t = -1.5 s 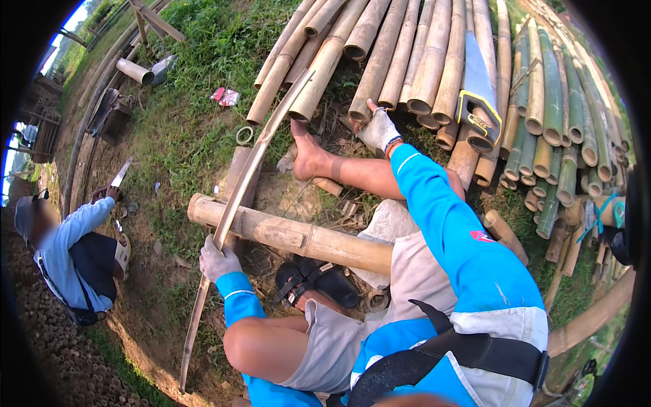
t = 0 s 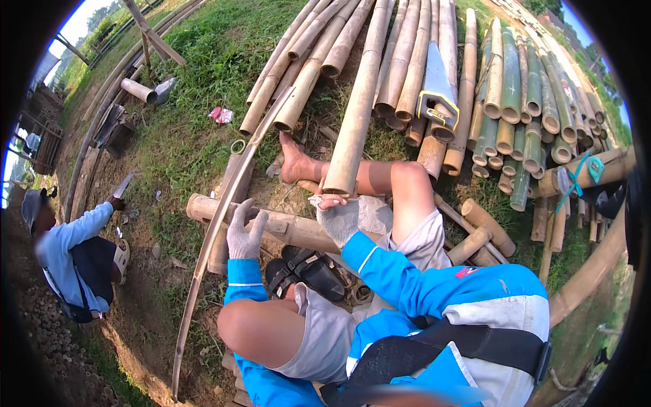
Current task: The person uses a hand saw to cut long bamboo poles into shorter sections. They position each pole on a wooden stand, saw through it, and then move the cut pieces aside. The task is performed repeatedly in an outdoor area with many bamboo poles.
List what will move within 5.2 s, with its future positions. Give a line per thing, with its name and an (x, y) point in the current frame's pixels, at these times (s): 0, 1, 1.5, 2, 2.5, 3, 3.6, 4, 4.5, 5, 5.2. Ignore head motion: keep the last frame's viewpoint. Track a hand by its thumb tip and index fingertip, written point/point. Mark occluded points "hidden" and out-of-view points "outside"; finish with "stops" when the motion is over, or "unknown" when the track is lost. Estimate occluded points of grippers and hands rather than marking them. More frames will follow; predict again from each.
long tan bamboo pole: (359, 97) (307, 145) (326, 132) (311, 147) (234, 92) (74, 249) outside (208, 351) (217, 344) (229, 335) (231, 340)
thin split bamboo strip: (216, 224) (216, 224) (216, 224) (216, 224) (216, 224) (216, 224) (216, 224) (216, 224) (189, 316) (203, 323) (214, 337)
left hand: (264, 215)/(250, 201) (266, 295)/(243, 275) (265, 321)/(259, 328) (257, 348)/(235, 350) (266, 302)/(235, 312) unknown
right hand: (359, 186)/(328, 182) (334, 208)/(321, 212) (332, 126)/(315, 137) (304, 157)/(290, 165) (195, 133)/(160, 125) (56, 286)/(24, 199) (236, 293)/(199, 275) (250, 238)/(231, 225) (232, 189)/(217, 181) (260, 205)/(241, 200) (285, 224)/(267, 223)

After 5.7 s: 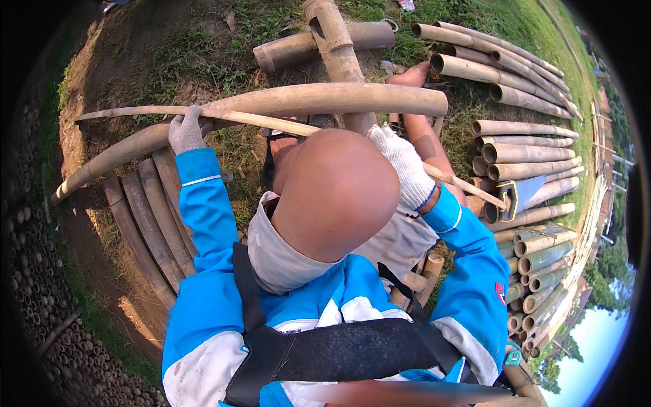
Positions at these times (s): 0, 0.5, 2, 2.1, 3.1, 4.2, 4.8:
long tan bamboo pole: (198, 120) (154, 139) (202, 92) (203, 92) (220, 73) (213, 74) (229, 65)
thin split bamboo strip: (239, 117) (139, 141) (219, 77) (220, 77) (223, 66) (228, 63) (231, 61)
T-shaped bamboo sawing stand: (348, 79) (348, 79) (348, 79) (348, 79) (386, 80) (385, 90) (383, 101)
left hand: (194, 105)/(191, 107) (131, 134)/(130, 131) (230, 92)/(229, 64) (230, 93)/(229, 64) (229, 85)/(227, 54) (233, 85)/(230, 51) (311, 70)/(315, 33)
right hand: (368, 158)/(360, 141) (403, 144)/(395, 118) (345, 73)/(341, 43) (346, 75)/(343, 43) (379, 113)/(408, 102) (358, 115)/(391, 102) (486, 210)/(504, 211)

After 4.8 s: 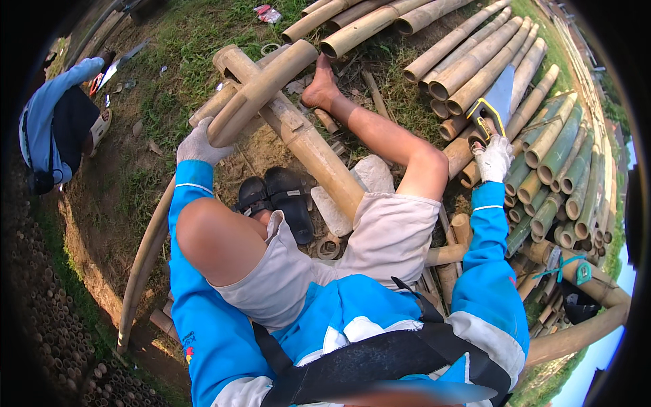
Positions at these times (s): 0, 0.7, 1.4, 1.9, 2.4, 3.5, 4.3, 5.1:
long tan bamboo pole: (171, 195) (165, 213) (156, 233) (154, 239) (160, 222) (168, 208) (159, 231) (169, 216)
thin split bamboo strip: (168, 195) (163, 206) (149, 228) (137, 256) (156, 213) (166, 196) (112, 316) (112, 316)
hand saw with yellow and black handle: (494, 104) (487, 70) (271, 101) (317, 128) (306, 132) (250, 99) (298, 139) (303, 167)
left hand: (231, 150)/(212, 118) (231, 148)/(214, 118) (237, 133)/(214, 115) (246, 134)/(219, 117) (234, 125)/(214, 114) (231, 127)/(212, 119) (196, 135)/(186, 130) (222, 148)/(218, 124)
right hand: (476, 144)/(493, 133) (478, 122)/(481, 113) (310, 136)/(310, 122) (335, 145)/(335, 133) (356, 183)/(360, 160) (288, 146)/(281, 119) (338, 186)/(340, 160) (339, 209)/(336, 182)

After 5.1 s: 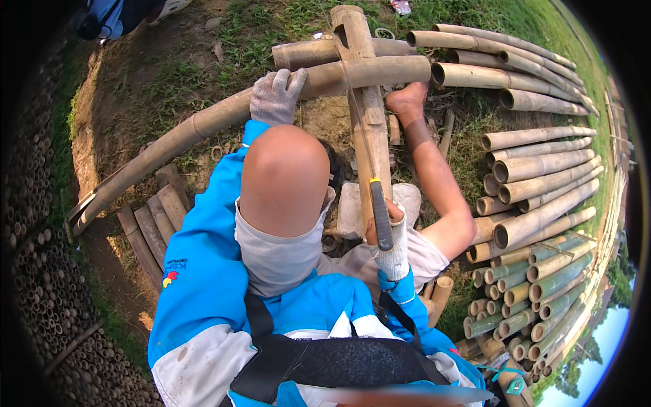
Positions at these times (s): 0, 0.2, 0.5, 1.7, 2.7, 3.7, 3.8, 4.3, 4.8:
long tan bamboo pole: (198, 127) (200, 122) (197, 120) (210, 114) (199, 120) (183, 132) (184, 129) (196, 123) (196, 122)
hand saw with yellow and black handle: (370, 168) (369, 147) (366, 112) (367, 134) (378, 204) (360, 100) (382, 199) (371, 159) (356, 94)
left hand: (291, 94)/(305, 70) (305, 93)/(305, 62) (313, 96)/(313, 63) (329, 93)/(319, 62) (323, 93)/(319, 67) (330, 94)/(322, 66) stops
right hand: (368, 220)/(384, 196) (375, 207)/(392, 184) (374, 181)/(389, 151) (369, 198)/(385, 167) (377, 256)/(393, 238) (368, 171)/(380, 150) (384, 254)/(401, 236) (371, 218)/(385, 195) (361, 166)/(373, 137)

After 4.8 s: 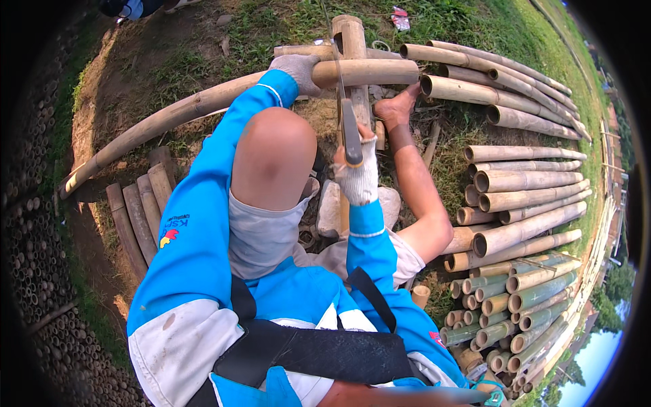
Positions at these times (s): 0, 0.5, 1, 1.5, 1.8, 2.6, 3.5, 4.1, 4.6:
hand saw with yellow and black handle: (344, 94) (342, 69) (344, 74) (348, 114) (356, 171) (351, 126) (358, 179) (361, 188) (354, 150)
left hand: (320, 91)/(315, 66) (317, 94)/(316, 71) (317, 94)/(317, 71) (318, 92)/(319, 73) (318, 92)/(319, 77) (320, 93)/(321, 79) (321, 91)/(321, 68) stops
right hand: (342, 161)/(356, 134) (338, 128)/(351, 102) (346, 141)/(357, 119) (347, 168)/(361, 147) (354, 226)/(368, 203) (353, 178)/(368, 154) (357, 232)/(373, 211) (358, 241)/(374, 222) (350, 204)/(366, 181)

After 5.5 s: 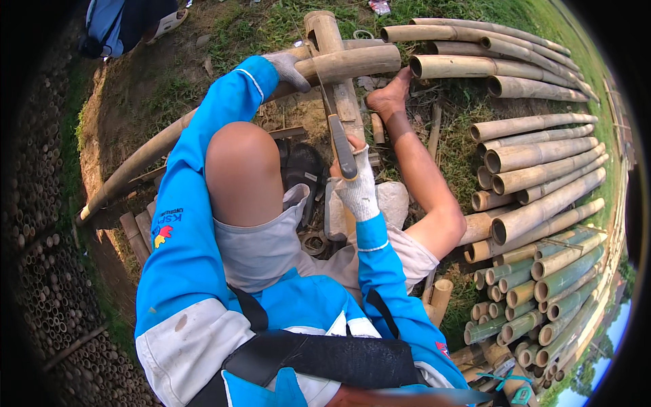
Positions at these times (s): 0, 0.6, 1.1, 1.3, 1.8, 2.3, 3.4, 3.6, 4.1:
long tan bamboo pole: (181, 127) (177, 132) (185, 111) (192, 107) (195, 100) (188, 100) (179, 111) (188, 101) (212, 85)
hand saw with yellow and black handle: (330, 110) (330, 109) (346, 87) (349, 91) (342, 72) (342, 68) (469, 119) (463, 121) (452, 125)
short tan bamboo tube: hidden hidden hidden hidden hidden (364, 38) (374, 62) (374, 62) (367, 55)
left hand: (304, 90)/(307, 75) (304, 91)/(308, 74) (317, 67)/(309, 39) (322, 68)/(309, 42) (320, 64)/(307, 38) (319, 63)/(306, 38) (299, 73)/(292, 32) (293, 73)/(285, 36) (297, 71)/(287, 40)
right hand: (338, 171)/(350, 143) (338, 176)/(349, 147) (354, 141)/(364, 113) (355, 154)/(366, 124) (351, 133)/(362, 105) (346, 128)/(354, 101) (449, 161)/(460, 136) (443, 157)/(449, 136) (366, 73)/(382, 55)

